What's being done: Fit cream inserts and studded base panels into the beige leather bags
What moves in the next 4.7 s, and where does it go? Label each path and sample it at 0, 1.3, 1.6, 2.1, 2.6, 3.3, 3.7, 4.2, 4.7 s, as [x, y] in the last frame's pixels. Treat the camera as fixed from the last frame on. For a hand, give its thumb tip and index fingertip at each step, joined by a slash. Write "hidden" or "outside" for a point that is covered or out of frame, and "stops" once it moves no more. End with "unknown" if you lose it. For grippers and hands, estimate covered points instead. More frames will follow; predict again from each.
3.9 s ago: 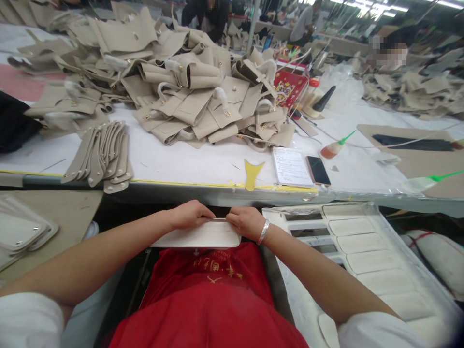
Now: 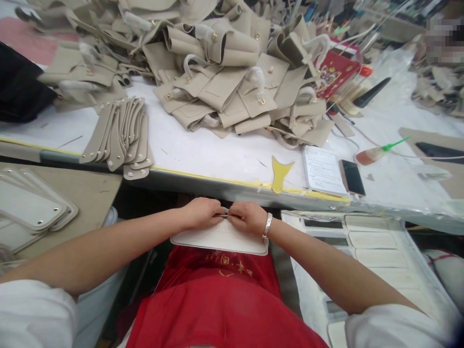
left hand: [222, 218]/[220, 219] [183, 224]/[194, 223] [181, 221]/[189, 222] [201, 232]/[205, 229] [239, 259]/[240, 257] [243, 248]/[237, 250] [241, 246]/[237, 247] [229, 242]/[231, 236] [218, 242]/[211, 246]
right hand: [230, 217]/[231, 220] [194, 220]/[201, 215] [194, 220]/[202, 213] [246, 221]/[252, 218] [263, 262]/[257, 259] [262, 251]/[274, 245] [254, 247]/[248, 260] [245, 243]/[236, 250] [232, 242]/[226, 250]

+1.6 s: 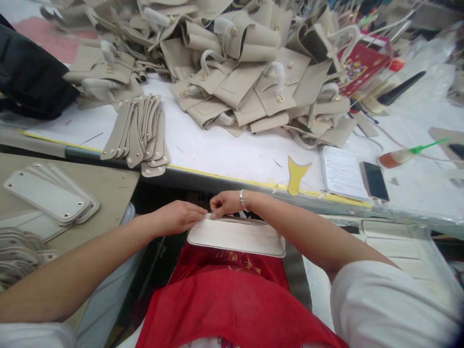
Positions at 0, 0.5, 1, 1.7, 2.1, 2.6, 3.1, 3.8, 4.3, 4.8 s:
left hand: [199, 221]/[206, 221] [220, 233]/[223, 230] [257, 261]/[258, 259] [262, 251]/[255, 253] [259, 249]/[254, 250] [247, 244]/[249, 238] [236, 243]/[228, 247] [214, 237]/[213, 235] [203, 233]/[200, 237] [206, 237]/[216, 230]
right hand: [212, 220]/[219, 213] [265, 224]/[270, 220] [282, 266]/[276, 263] [280, 255]/[292, 250] [272, 250]/[265, 263] [262, 245]/[253, 252] [249, 244]/[243, 251] [229, 238]/[220, 246] [210, 233]/[201, 245] [209, 250]/[206, 258]

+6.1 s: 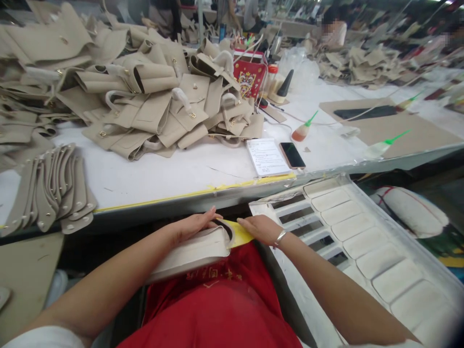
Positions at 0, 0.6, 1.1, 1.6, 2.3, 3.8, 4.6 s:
beige leather bag with cream insert: [190, 254] [190, 253] [186, 257] [187, 256] [181, 253] [184, 248] [187, 252]
yellow forked plastic tool: [240, 233] [235, 226] [230, 227] [221, 225] [256, 214] [218, 189] [219, 200]
left hand: [214, 207]/[224, 219] [217, 215]/[221, 226] [213, 224]/[213, 235] [205, 234]/[207, 234] [217, 269]/[216, 224] [212, 246]/[218, 222] [211, 243]/[217, 228]
right hand: [239, 220]/[247, 233] [218, 214]/[226, 219] [212, 220]/[222, 223] [199, 225]/[209, 226] [244, 206]/[253, 209] [212, 188]/[208, 192] [208, 205]/[202, 208]

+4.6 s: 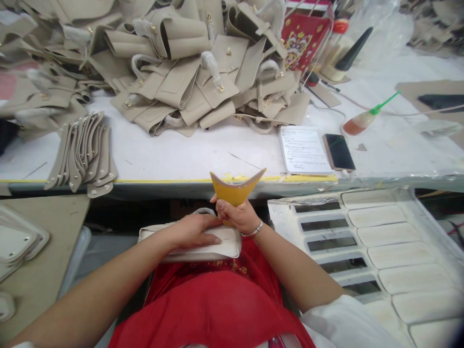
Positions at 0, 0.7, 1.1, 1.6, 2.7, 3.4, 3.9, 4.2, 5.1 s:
beige leather bag with cream insert: [190, 243] [192, 243] [188, 243] [185, 244] [173, 240] [176, 240] [178, 240] [180, 241] [175, 243]
yellow forked plastic tool: [234, 194] [288, 202] [257, 215] [267, 261] [224, 266] [258, 226] [266, 213] [227, 212] [155, 211]
left hand: [217, 240]/[226, 224] [221, 227]/[232, 220] [213, 235]/[232, 223] [227, 258]/[233, 220] [204, 258]/[225, 228] [220, 257]/[223, 221] [220, 257]/[225, 226] [220, 264]/[222, 226] [102, 228]/[143, 217]
right hand: [219, 200]/[213, 201] [276, 196]/[273, 194] [257, 207]/[248, 214] [261, 260]/[263, 263] [217, 248]/[217, 274] [247, 219]/[241, 222] [255, 202]/[248, 208] unknown

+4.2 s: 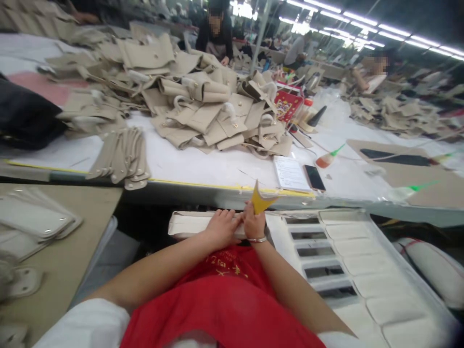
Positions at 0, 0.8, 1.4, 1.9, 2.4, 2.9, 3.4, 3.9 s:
yellow forked plastic tool: [249, 204] [190, 202] [180, 202] [192, 207] [214, 214] [189, 249] [180, 246] [166, 250]
left hand: [242, 242]/[243, 215] [154, 208]/[180, 207] unknown

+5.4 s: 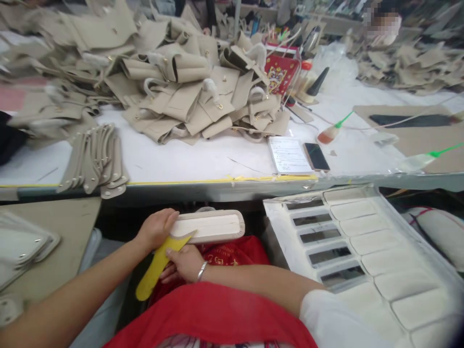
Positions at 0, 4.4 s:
left hand: [177, 210]/[179, 215] outside

